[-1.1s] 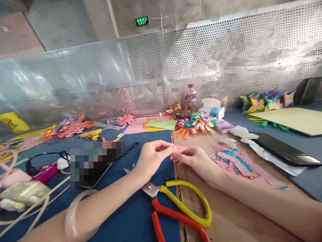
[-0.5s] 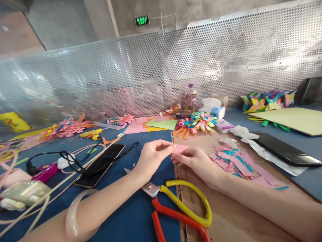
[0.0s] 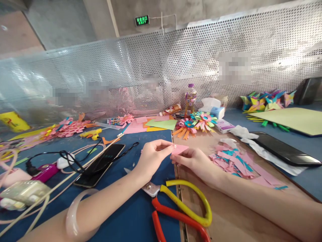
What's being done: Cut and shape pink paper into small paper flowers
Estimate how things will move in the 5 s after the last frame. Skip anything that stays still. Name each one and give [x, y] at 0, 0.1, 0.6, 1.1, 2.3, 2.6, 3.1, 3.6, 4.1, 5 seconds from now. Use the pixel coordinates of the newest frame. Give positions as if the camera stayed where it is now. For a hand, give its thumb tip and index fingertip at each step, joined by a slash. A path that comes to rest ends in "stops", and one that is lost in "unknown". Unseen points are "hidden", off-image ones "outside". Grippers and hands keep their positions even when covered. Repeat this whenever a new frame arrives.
small pink paper square: [180, 149] [179, 148] [178, 147] [172, 141] [176, 146] [177, 147] [175, 148] [173, 146] [174, 147] [176, 149]
left hand: [174, 146]/[175, 147] [174, 146]/[175, 147] [173, 145]/[174, 146] [168, 141]/[168, 142] [172, 144]/[173, 147] [173, 143]/[176, 146] [174, 147]/[175, 144] [172, 148]/[174, 143] [173, 148]/[174, 144] [174, 148]/[175, 147]
right hand: [173, 156]/[172, 162] [172, 157]/[172, 163] [172, 157]/[173, 163] [179, 146]/[177, 154] [178, 147]/[181, 157] [180, 146]/[178, 154] [176, 149]/[176, 154] [177, 149]/[173, 148] [173, 155]/[173, 146] [182, 145]/[180, 145]

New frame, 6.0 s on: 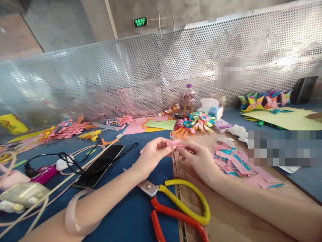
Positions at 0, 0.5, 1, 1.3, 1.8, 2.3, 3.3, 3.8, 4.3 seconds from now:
right hand: [178, 146]/[174, 148] [178, 145]/[179, 147] [177, 147]/[173, 148] [178, 147]/[174, 149] [178, 147]/[174, 149] [178, 147]/[175, 148] [175, 151]/[170, 151] [175, 150]/[173, 155] [175, 151]/[175, 159]

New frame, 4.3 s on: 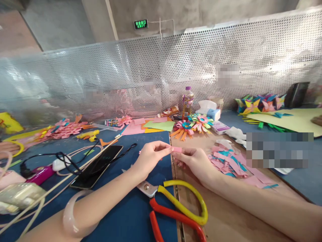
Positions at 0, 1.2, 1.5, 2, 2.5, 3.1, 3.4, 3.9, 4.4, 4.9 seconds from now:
left hand: [173, 149]/[174, 149] [173, 150]/[174, 153] [173, 151]/[175, 154] [174, 152]/[175, 156] [171, 147]/[171, 151] [169, 147]/[172, 151] [171, 149]/[174, 151] [173, 153]/[174, 154] [170, 149]/[172, 149] [170, 150]/[172, 149]
right hand: [174, 152]/[174, 160] [172, 155]/[171, 159] [172, 156]/[171, 162] [171, 159]/[170, 164] [173, 153]/[170, 158] [174, 149]/[174, 161] [176, 147]/[176, 159] [172, 150]/[173, 158] [176, 151]/[173, 154] [177, 151]/[176, 151]

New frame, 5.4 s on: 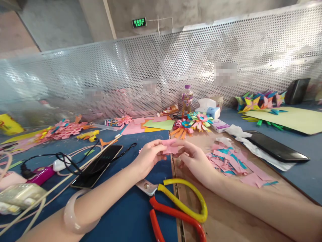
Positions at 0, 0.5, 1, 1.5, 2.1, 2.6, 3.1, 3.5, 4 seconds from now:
right hand: [182, 157]/[171, 146] [176, 149]/[171, 148] [176, 147]/[170, 146] [177, 146]/[179, 146] [176, 146]/[173, 149] [177, 146]/[173, 149] [177, 146]/[173, 150] [176, 145]/[172, 150] [173, 149]/[170, 153]

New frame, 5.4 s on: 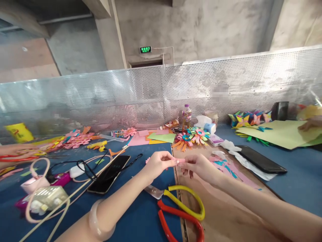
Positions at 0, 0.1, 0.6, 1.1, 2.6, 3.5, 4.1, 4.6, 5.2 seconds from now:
small pink paper square: [180, 161] [181, 164] [174, 155] [166, 152] [162, 159] [163, 157] [164, 157] [163, 157] [161, 156]
left hand: [179, 162]/[176, 164] [180, 166]/[178, 168] [172, 159]/[171, 160] [167, 156]/[164, 154] [162, 157]/[162, 155] [164, 160]/[164, 154] [162, 159]/[164, 153] [163, 159]/[164, 156] [161, 157]/[163, 154]
right hand: [179, 164]/[182, 172] [181, 166]/[185, 172] [174, 159]/[178, 160] [164, 153]/[169, 157] [164, 166]/[166, 159] [165, 165]/[161, 152] [169, 158]/[167, 157] [168, 160]/[167, 158] [169, 162]/[161, 154]

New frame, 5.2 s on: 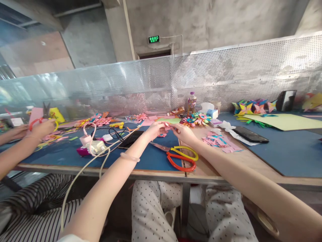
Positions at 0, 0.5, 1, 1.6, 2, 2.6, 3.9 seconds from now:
right hand: [173, 130]/[168, 125] [175, 132]/[167, 126] [172, 130]/[171, 130] [173, 127]/[171, 129] [174, 127]/[172, 130] [175, 128]/[174, 131] [174, 129]/[174, 132]

